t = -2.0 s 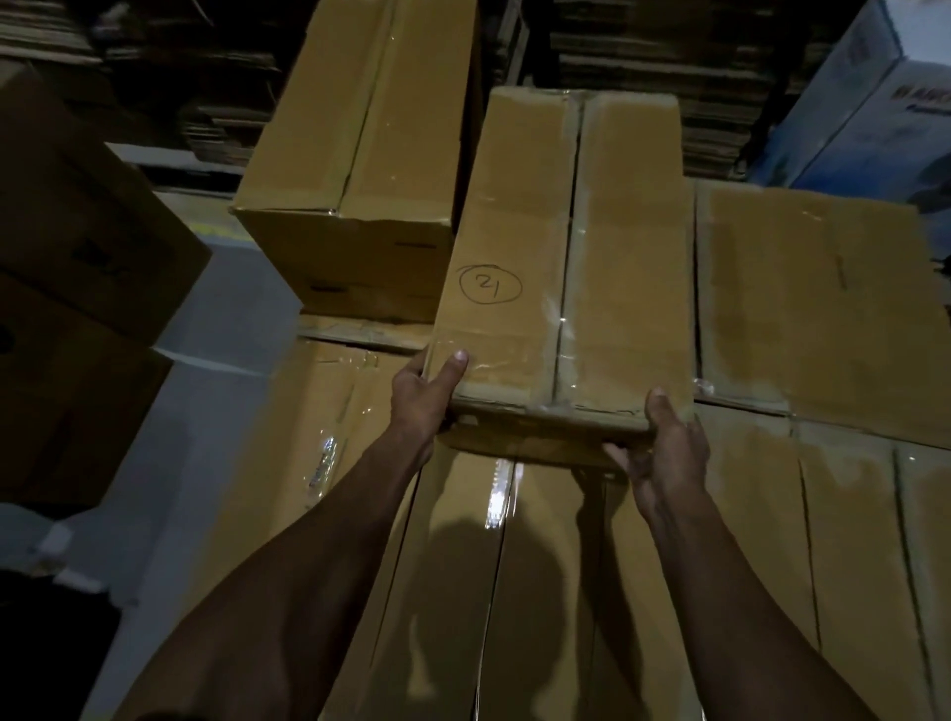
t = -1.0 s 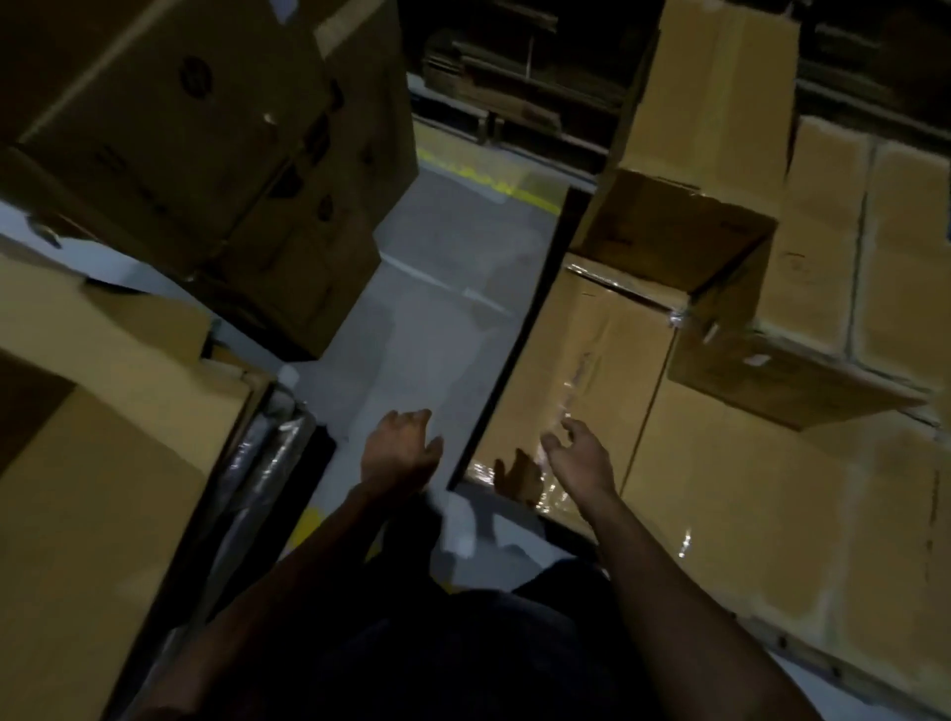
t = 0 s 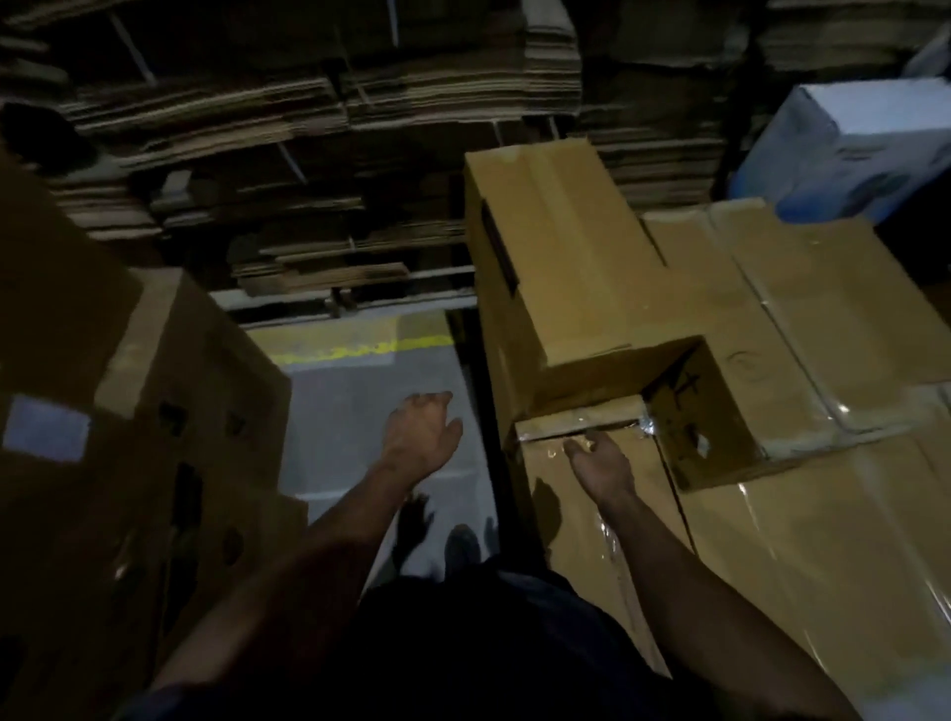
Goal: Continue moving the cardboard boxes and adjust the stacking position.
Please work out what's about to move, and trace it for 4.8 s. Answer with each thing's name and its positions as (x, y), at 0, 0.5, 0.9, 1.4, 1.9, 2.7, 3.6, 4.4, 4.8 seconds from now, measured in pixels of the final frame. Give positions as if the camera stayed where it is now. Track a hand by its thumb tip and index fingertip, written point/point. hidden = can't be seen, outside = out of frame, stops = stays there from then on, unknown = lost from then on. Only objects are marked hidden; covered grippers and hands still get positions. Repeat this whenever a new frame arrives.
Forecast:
long cardboard box with clear tape: (580, 268) (580, 268) (564, 253) (567, 270) (565, 283) (574, 293) (573, 262) (590, 262) (591, 264)
left hand: (457, 416)/(443, 391) (503, 283)/(504, 273) (528, 231)/(535, 215) (549, 181)/(538, 159) (550, 175)/(535, 152) (564, 188)/(559, 165) (656, 297)/(690, 291) (686, 365)/(694, 354) (690, 369)/(699, 357)
right hand: (569, 440)/(583, 432) (576, 350)/(593, 366) (587, 323)/(613, 351) (610, 300)/(629, 352) (614, 307)/(624, 347) (612, 327)/(619, 372) (581, 351)/(554, 382) (583, 353)/(575, 373) (593, 356)/(569, 380)

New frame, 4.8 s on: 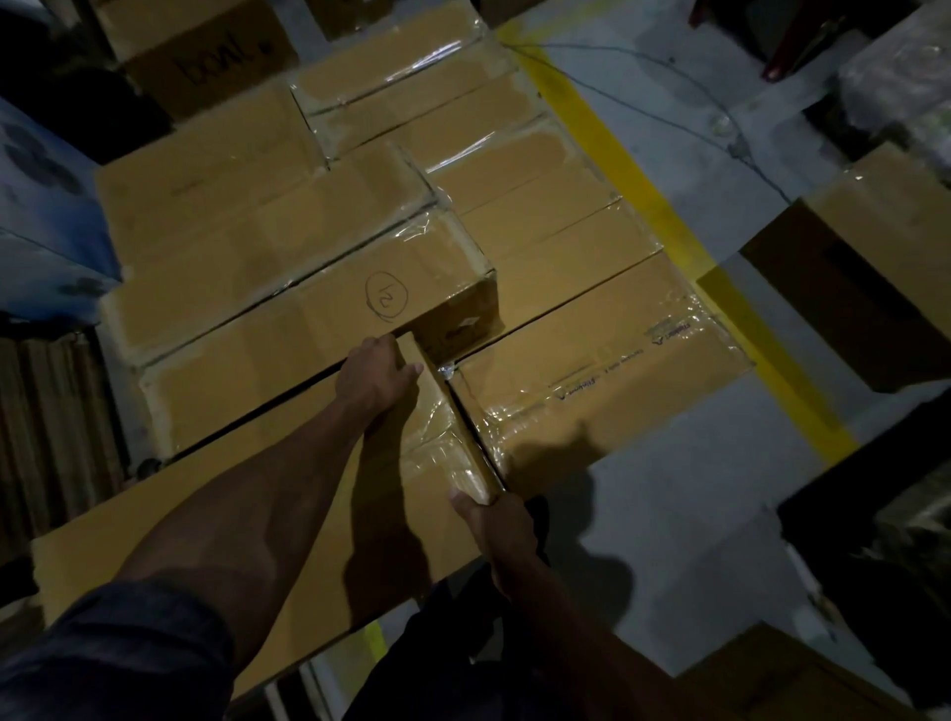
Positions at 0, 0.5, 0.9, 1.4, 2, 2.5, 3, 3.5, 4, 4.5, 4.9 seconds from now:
long cardboard box with clear tape: (267, 513) (271, 518) (269, 514) (274, 517) (277, 524) (309, 520) (312, 507) (308, 500) (308, 502) (307, 507) (290, 532)
left hand: (419, 363)/(393, 353) (395, 380)/(356, 378) (388, 382)/(347, 381) (393, 380)/(355, 384) (306, 456)/(282, 445) (157, 662)/(93, 680) (133, 686)/(114, 708) (127, 660)/(112, 685) (135, 665)/(99, 694) (132, 671)/(87, 700) (140, 564)/(79, 548)
right hand: (447, 488)/(473, 500) (455, 496)/(475, 505) (456, 487)/(477, 507) (460, 482)/(478, 515) (459, 486)/(494, 453) (442, 496)/(497, 460) (443, 488)/(488, 476) (450, 479)/(496, 465) (449, 485)/(496, 469) (449, 490)/(496, 470) (384, 455)/(426, 407)

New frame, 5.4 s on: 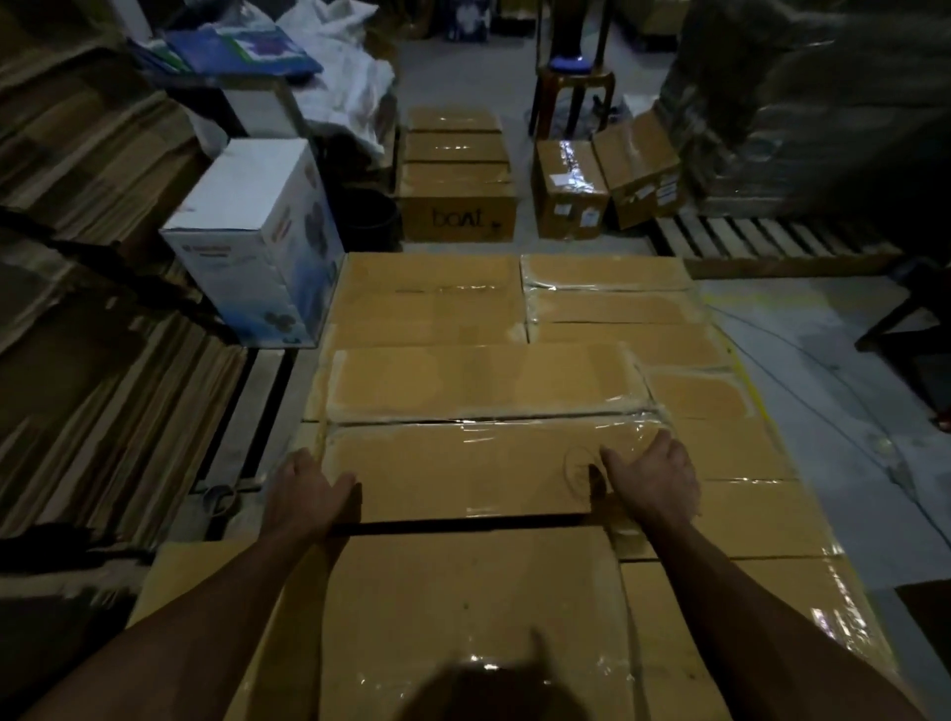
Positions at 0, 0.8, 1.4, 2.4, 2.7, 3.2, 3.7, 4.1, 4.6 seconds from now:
cardboard box marked with circled 21: (490, 424) (485, 419) (415, 422) (414, 439) stops
left hand: (350, 472)/(303, 454) (347, 450)/(308, 465) (261, 446)/(232, 465) (242, 490)/(212, 513) (236, 495)/(203, 518) (232, 488)/(207, 522) (259, 528)/(234, 500) (380, 679)/(378, 619) outside
right hand: (603, 448)/(665, 435) (602, 421)/(660, 425) (553, 438)/(593, 439) (548, 473)/(596, 495) (549, 477)/(595, 491) (548, 475)/(605, 481) (541, 579)/(576, 564) outside outside

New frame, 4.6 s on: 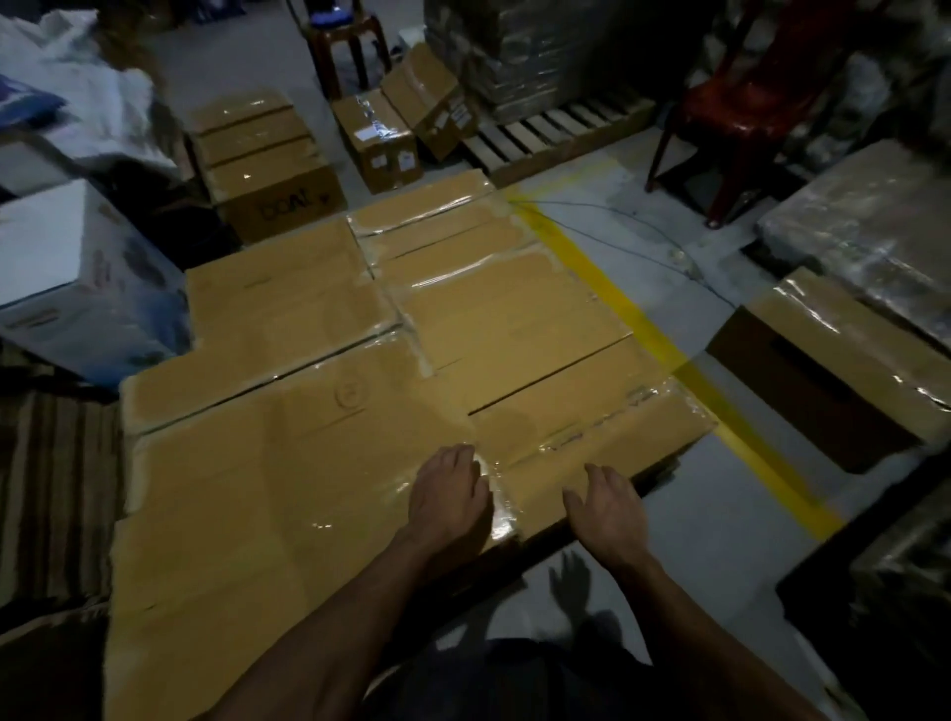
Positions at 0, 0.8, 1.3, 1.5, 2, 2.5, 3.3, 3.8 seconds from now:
left hand: (484, 471)/(472, 446) (727, 347)/(699, 341) (718, 261)/(692, 262) (714, 245)/(686, 249) (711, 180)/(682, 200) (605, 131)/(586, 146) (458, 32)/(439, 54) (375, 31)/(365, 62)
right hand: (568, 485)/(590, 464) (780, 376)/(788, 365) (753, 264)/(750, 269) (737, 245)/(727, 246) (716, 175)/(697, 172) (637, 93)/(626, 110) (477, 34)/(470, 37) (385, 31)/(377, 35)

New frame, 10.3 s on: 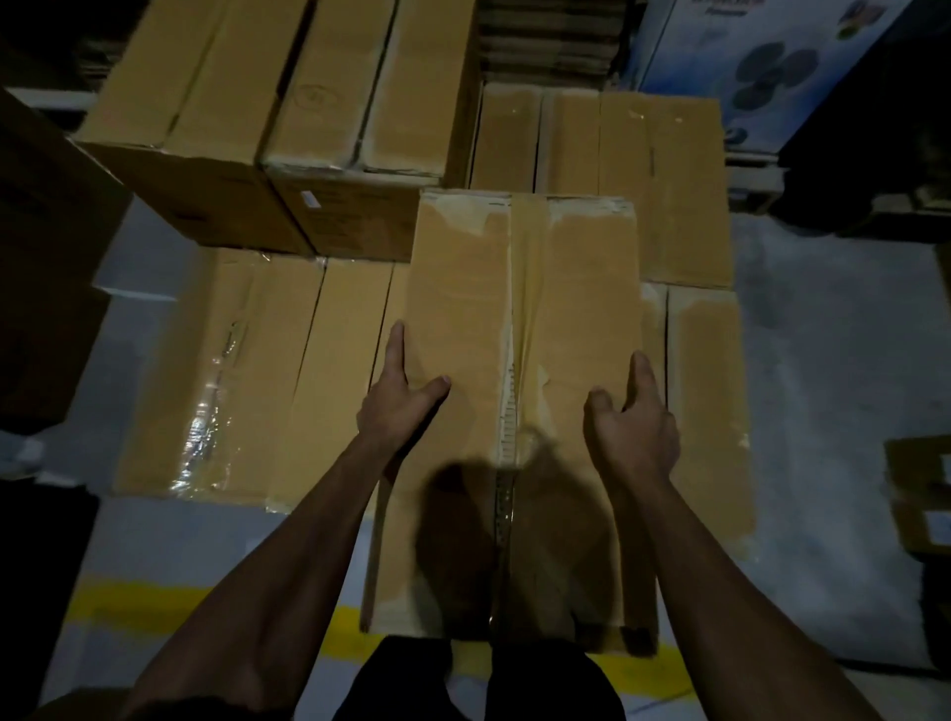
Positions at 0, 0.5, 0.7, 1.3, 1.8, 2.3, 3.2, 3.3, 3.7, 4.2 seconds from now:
boAt cardboard box with brown tape: (516, 409) (525, 383) (525, 385) (523, 393) (524, 414) (522, 415) (534, 390) (539, 371) (563, 256) (571, 119)
left hand: (450, 373)/(394, 317) (448, 361)/(417, 321) (446, 362)/(413, 327) (450, 367)/(407, 337) (447, 518)/(404, 502) (452, 517)/(417, 512) (440, 479)/(431, 466) (443, 467)/(431, 451) (461, 349)/(454, 340) (476, 199)/(471, 196)
right hand: (601, 387)/(647, 350) (617, 380)/(633, 348) (623, 382)/(636, 349) (620, 399)/(639, 364) (611, 548)/(622, 552) (612, 549)/(609, 545) (606, 513)/(609, 508) (611, 502)/(616, 494) (629, 384)/(631, 379) (630, 226)/(630, 230)

